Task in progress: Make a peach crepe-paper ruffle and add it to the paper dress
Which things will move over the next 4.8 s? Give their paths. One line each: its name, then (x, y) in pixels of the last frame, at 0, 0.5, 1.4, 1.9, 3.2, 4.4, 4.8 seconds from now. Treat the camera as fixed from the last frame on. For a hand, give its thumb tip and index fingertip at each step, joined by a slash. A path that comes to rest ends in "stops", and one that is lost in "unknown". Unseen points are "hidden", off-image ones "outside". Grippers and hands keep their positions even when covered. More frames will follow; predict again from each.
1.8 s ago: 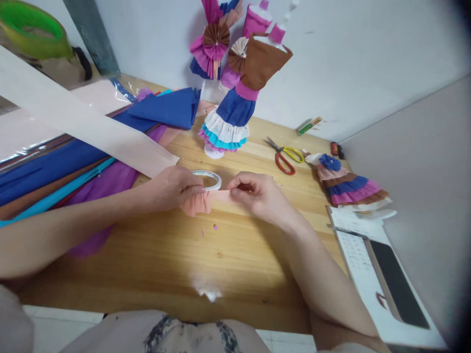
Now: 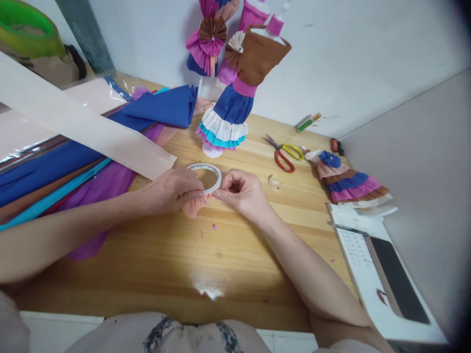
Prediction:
peach crepe-paper strip: (197, 205) (205, 202) (204, 202) (205, 201) (203, 200) (200, 199) (200, 196)
left hand: (210, 194)/(197, 206) (208, 188)/(192, 201) (205, 185)/(192, 197) (207, 187)/(193, 199) (204, 187)/(196, 199) (210, 187)/(203, 201) (206, 184)/(207, 194)
right hand: (210, 192)/(226, 193) (225, 193)/(226, 194) (218, 197)/(226, 201) (218, 191)/(222, 196) (212, 193)/(215, 192) (211, 191)/(211, 177) (209, 197)/(210, 205)

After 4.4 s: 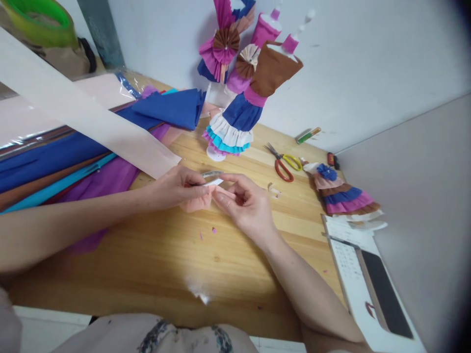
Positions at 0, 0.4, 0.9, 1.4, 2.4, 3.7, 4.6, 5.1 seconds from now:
peach crepe-paper strip: (203, 201) (204, 197) (201, 210) (197, 218) (188, 233) (197, 227) (202, 228) (196, 247)
white double-sided tape roll: (208, 179) (208, 173) (218, 182) (218, 187) (207, 187) (205, 180) (206, 182) (216, 201)
white tape backing strip: hidden hidden hidden hidden hidden hidden (206, 203) (254, 189)
right hand: (215, 193)/(216, 180) (213, 200)/(214, 208) (190, 252)/(195, 240) (223, 203)/(215, 198) (220, 212)/(217, 215) (218, 198)/(221, 191) (231, 196)/(237, 201) (268, 174)/(272, 177)

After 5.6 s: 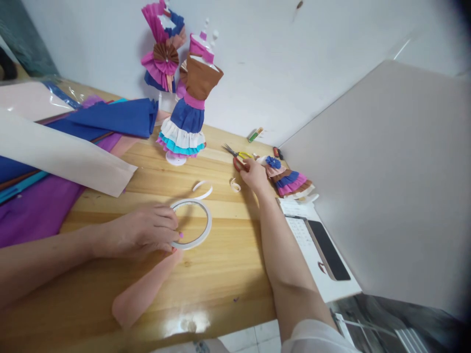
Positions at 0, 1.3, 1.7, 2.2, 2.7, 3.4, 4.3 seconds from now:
peach crepe-paper strip: (148, 287) (154, 288) (155, 286) (159, 282) (153, 302) (168, 251) (168, 237)
white double-sided tape roll: (189, 224) (189, 221) (189, 218) (188, 218) (192, 233) (181, 199) (162, 189)
red and yellow scissors: (240, 157) (249, 169) (255, 199) (241, 232) (231, 231) hidden (251, 192)
left hand: (176, 244)/(176, 245) (172, 250)/(175, 245) (170, 250)/(172, 245) (171, 251)/(172, 249) (169, 266)/(171, 263) (169, 229)/(162, 236) (168, 205)/(155, 218)
right hand: (243, 169)/(241, 161) (245, 166)/(246, 161) (259, 205)/(239, 183) (231, 237)/(220, 223) (218, 232)/(223, 241) unknown

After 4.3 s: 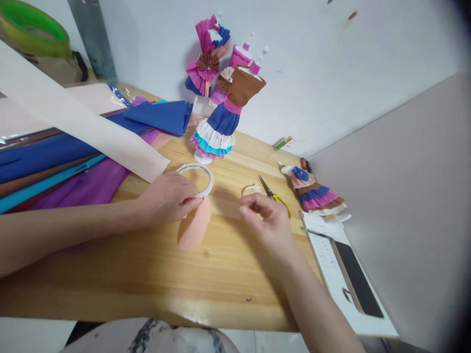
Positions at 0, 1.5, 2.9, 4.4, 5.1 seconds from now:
peach crepe-paper strip: (195, 225) (192, 224) (180, 255) (192, 249) (192, 252)
white double-sided tape roll: (194, 181) (195, 209) (182, 233) (186, 222) (187, 225)
left hand: (199, 196)/(184, 206) (198, 223)/(180, 232) (174, 273)/(173, 254) (178, 239)/(171, 251) (177, 238)/(163, 249)
right hand: (239, 204)/(238, 204) (208, 220)/(210, 226) (196, 244)/(202, 246) (197, 240)/(199, 250) (194, 241)/(203, 248)

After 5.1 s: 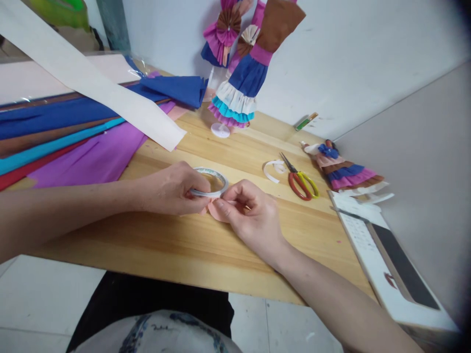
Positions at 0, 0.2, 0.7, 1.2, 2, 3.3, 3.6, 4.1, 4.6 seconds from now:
peach crepe-paper strip: (215, 210) (214, 211) (214, 205) (214, 200) (220, 201) (214, 203) (215, 204) (216, 202) (215, 200)
left hand: (198, 197)/(184, 205) (200, 198)/(184, 202) (197, 196)/(186, 202) (195, 191)/(182, 196) (196, 193)/(188, 200) (198, 195)/(187, 205) (199, 196)/(188, 205) (208, 196)/(195, 208) (207, 194)/(192, 206)
right hand: (217, 200)/(227, 207) (215, 202)/(228, 208) (221, 198)/(227, 202) (220, 198)/(226, 208) (232, 191)/(232, 200) (219, 200)/(223, 208) stops

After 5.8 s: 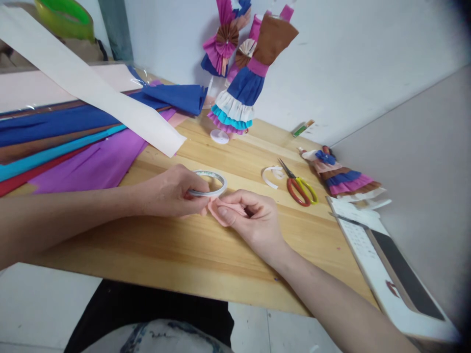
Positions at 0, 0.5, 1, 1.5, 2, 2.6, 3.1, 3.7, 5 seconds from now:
peach crepe-paper strip: (215, 209) (213, 211) (215, 202) (215, 198) (218, 203) (216, 205) (210, 213) (209, 212) (202, 212)
left hand: (208, 200)/(187, 208) (203, 201)/(184, 201) (208, 196)/(197, 210) (204, 196)/(202, 210) (209, 197)/(192, 211) (210, 205)/(187, 211) (205, 205)/(195, 221) (203, 199)/(191, 216) (205, 201)/(195, 217)
right hand: (213, 207)/(217, 214) (210, 213)/(213, 216) (225, 201)/(228, 209) (237, 193)/(233, 197) (221, 215)/(237, 209) (209, 210)/(219, 211) (211, 213)/(225, 217) (214, 211)/(222, 219) (212, 209)/(222, 217)

